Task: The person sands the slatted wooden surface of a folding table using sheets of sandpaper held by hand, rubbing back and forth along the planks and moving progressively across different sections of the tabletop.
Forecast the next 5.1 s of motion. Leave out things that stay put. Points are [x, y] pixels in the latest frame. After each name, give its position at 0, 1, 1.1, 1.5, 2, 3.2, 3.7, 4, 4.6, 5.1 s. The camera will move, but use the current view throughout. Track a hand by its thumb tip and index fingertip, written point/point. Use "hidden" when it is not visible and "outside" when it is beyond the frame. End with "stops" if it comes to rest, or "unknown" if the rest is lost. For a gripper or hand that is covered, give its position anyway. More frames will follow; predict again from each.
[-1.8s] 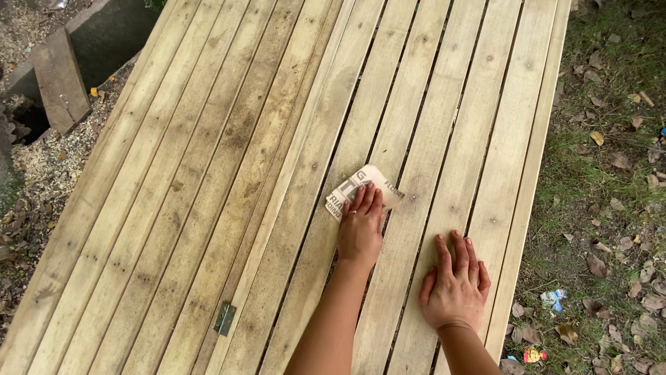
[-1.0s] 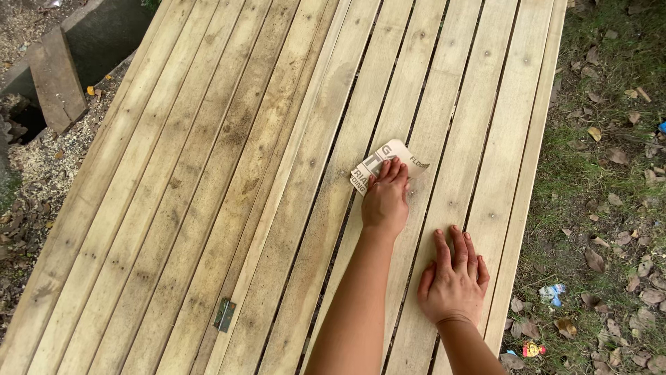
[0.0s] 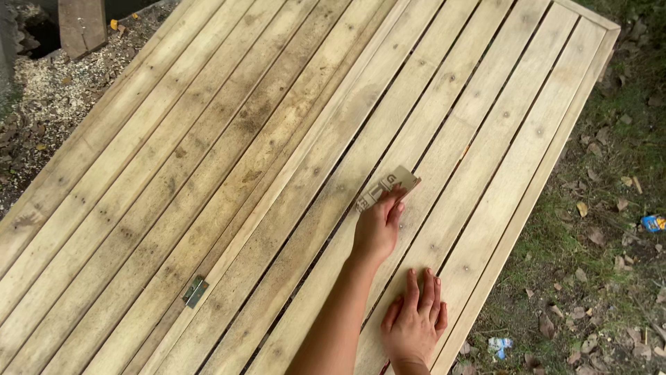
sandpaper sheet with printed beige backing: [387, 191] [289, 267] [269, 305] [291, 239] [274, 231] [259, 254] [247, 262] [309, 160] [266, 237] [288, 220]
left hand: [401, 206]/[404, 195] [230, 328]/[203, 310] [227, 329]/[200, 310] [235, 315]/[206, 296] [238, 322]/[204, 302] [223, 317]/[191, 297] stops
right hand: [399, 300]/[415, 269] [269, 283]/[260, 260] [259, 318]/[242, 310] [271, 255]/[266, 240] [262, 249]/[253, 229] [260, 273]/[245, 272] [251, 284]/[235, 280] [282, 169]/[283, 155] [255, 256]/[244, 241] [275, 238]/[268, 223]

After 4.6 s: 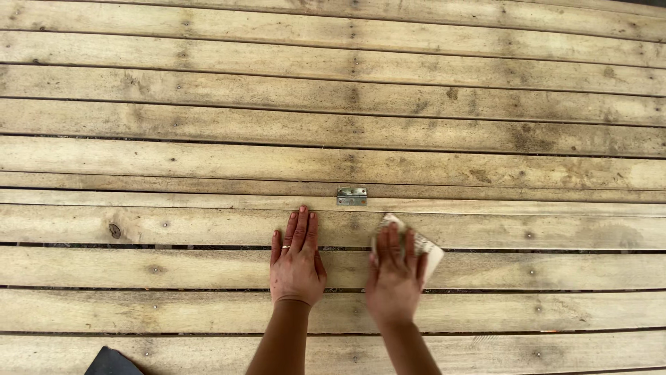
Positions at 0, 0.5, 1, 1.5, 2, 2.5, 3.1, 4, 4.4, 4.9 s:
sandpaper sheet with printed beige backing: [407, 249] [438, 261] [471, 276] [521, 285] [410, 305] [522, 282] [508, 287] [324, 273] [486, 271] [389, 285]
left hand: [311, 250]/[311, 210] [307, 253]/[309, 213] [304, 250]/[306, 211] [302, 246]/[304, 210] [303, 251]/[305, 213] [303, 254]/[304, 215] [258, 274]/[265, 239] [320, 295]/[334, 256] [482, 289]/[497, 264] [387, 300]/[401, 281]
right hand: [382, 249]/[385, 228] [412, 259]/[417, 240] [449, 271]/[450, 253] [488, 283]/[490, 262] [394, 323]/[383, 293] [493, 280]/[495, 258] [473, 281]/[481, 259] [504, 313]/[521, 292] [497, 326]/[515, 302] [490, 326]/[505, 301]

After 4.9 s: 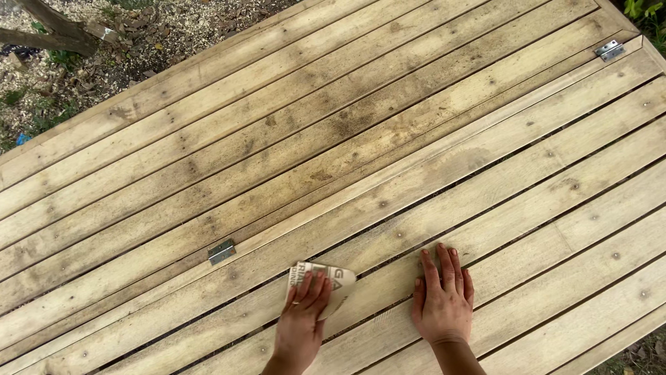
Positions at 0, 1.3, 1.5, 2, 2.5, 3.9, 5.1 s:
sandpaper sheet with printed beige backing: [322, 289] [344, 284] [407, 243] [347, 250] [199, 300] [264, 232] [262, 241]
left hand: [326, 303]/[331, 280] [345, 303]/[355, 269] [404, 263]/[413, 238] [356, 260]/[354, 235] [209, 312]/[209, 283] [271, 237]/[267, 211] [261, 266]/[249, 237]
right hand: [422, 279]/[425, 250] [432, 280]/[443, 246] [441, 280]/[456, 243] [438, 276]/[444, 242] [437, 274]/[443, 243] [387, 231]/[387, 201] [385, 232]/[381, 203]

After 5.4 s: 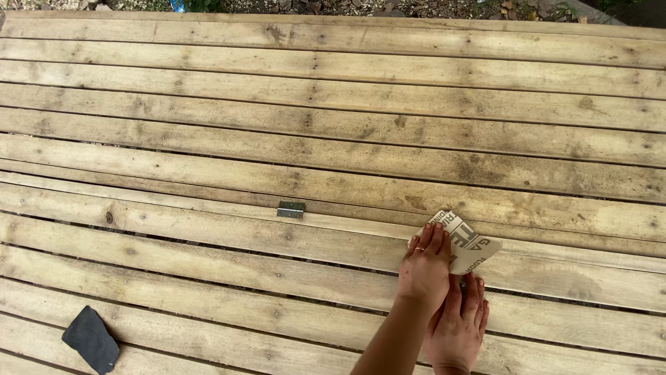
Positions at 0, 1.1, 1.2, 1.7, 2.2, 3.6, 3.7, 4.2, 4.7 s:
sandpaper sheet with printed beige backing: [461, 242] [346, 244] [407, 262] [561, 288] outside outside [531, 266] [413, 288] [531, 286]
left hand: [437, 247]/[441, 227] [328, 260]/[344, 230] [388, 272]/[400, 243] [533, 292]/[555, 270] outside [661, 299]/[648, 270] [521, 273]/[518, 244] [400, 292]/[394, 271] [296, 324]/[273, 303]
right hand: [441, 298]/[457, 272] [537, 328]/[572, 310] [528, 330]/[563, 312] [514, 353]/[534, 337] outside unknown

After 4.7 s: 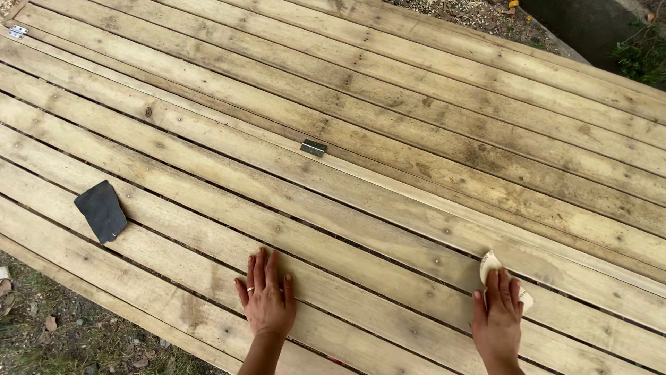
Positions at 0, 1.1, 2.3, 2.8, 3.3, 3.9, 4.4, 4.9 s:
sandpaper sheet with printed beige backing: [504, 284] [303, 222] [595, 301] [333, 198] [337, 196] [343, 198] [405, 234] [396, 229]
left hand: [287, 269]/[271, 245] [284, 287]/[264, 261] [312, 251]/[293, 224] [312, 251]/[291, 223] [311, 248]/[293, 221] [313, 243]/[294, 215] [315, 242]/[295, 215] [320, 244]/[299, 215]
right hand: [472, 283]/[488, 259] [293, 238]/[294, 208] [548, 283]/[566, 262] [324, 214]/[320, 186] [330, 212]/[325, 188] [338, 222]/[328, 192] [388, 259]/[380, 225] [382, 250]/[371, 217]

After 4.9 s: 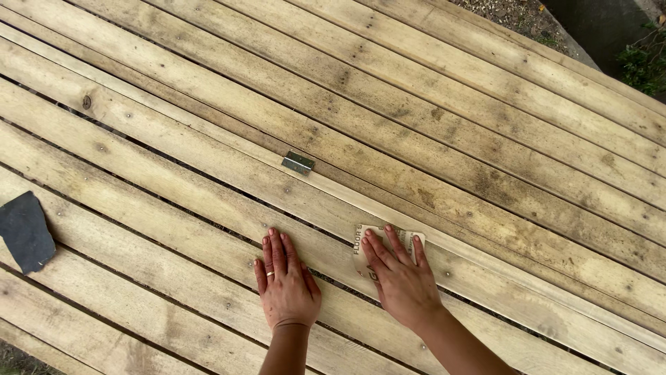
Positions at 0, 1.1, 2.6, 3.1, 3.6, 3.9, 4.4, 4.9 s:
sandpaper sheet with printed beige backing: [388, 252] [406, 258] [607, 370] [591, 367] [610, 373] [539, 343] outside outside
left hand: [302, 265]/[279, 231] [274, 260]/[257, 228] [461, 339]/[454, 301] [464, 340]/[456, 302] [465, 340]/[455, 301] [469, 341]/[459, 302] [467, 341]/[459, 302] [460, 339]/[453, 300]
right hand: [371, 274]/[361, 235] [384, 273]/[385, 241] outside/[578, 343] [559, 367]/[559, 337] [578, 372]/[577, 343] [522, 347]/[524, 323] outside outside

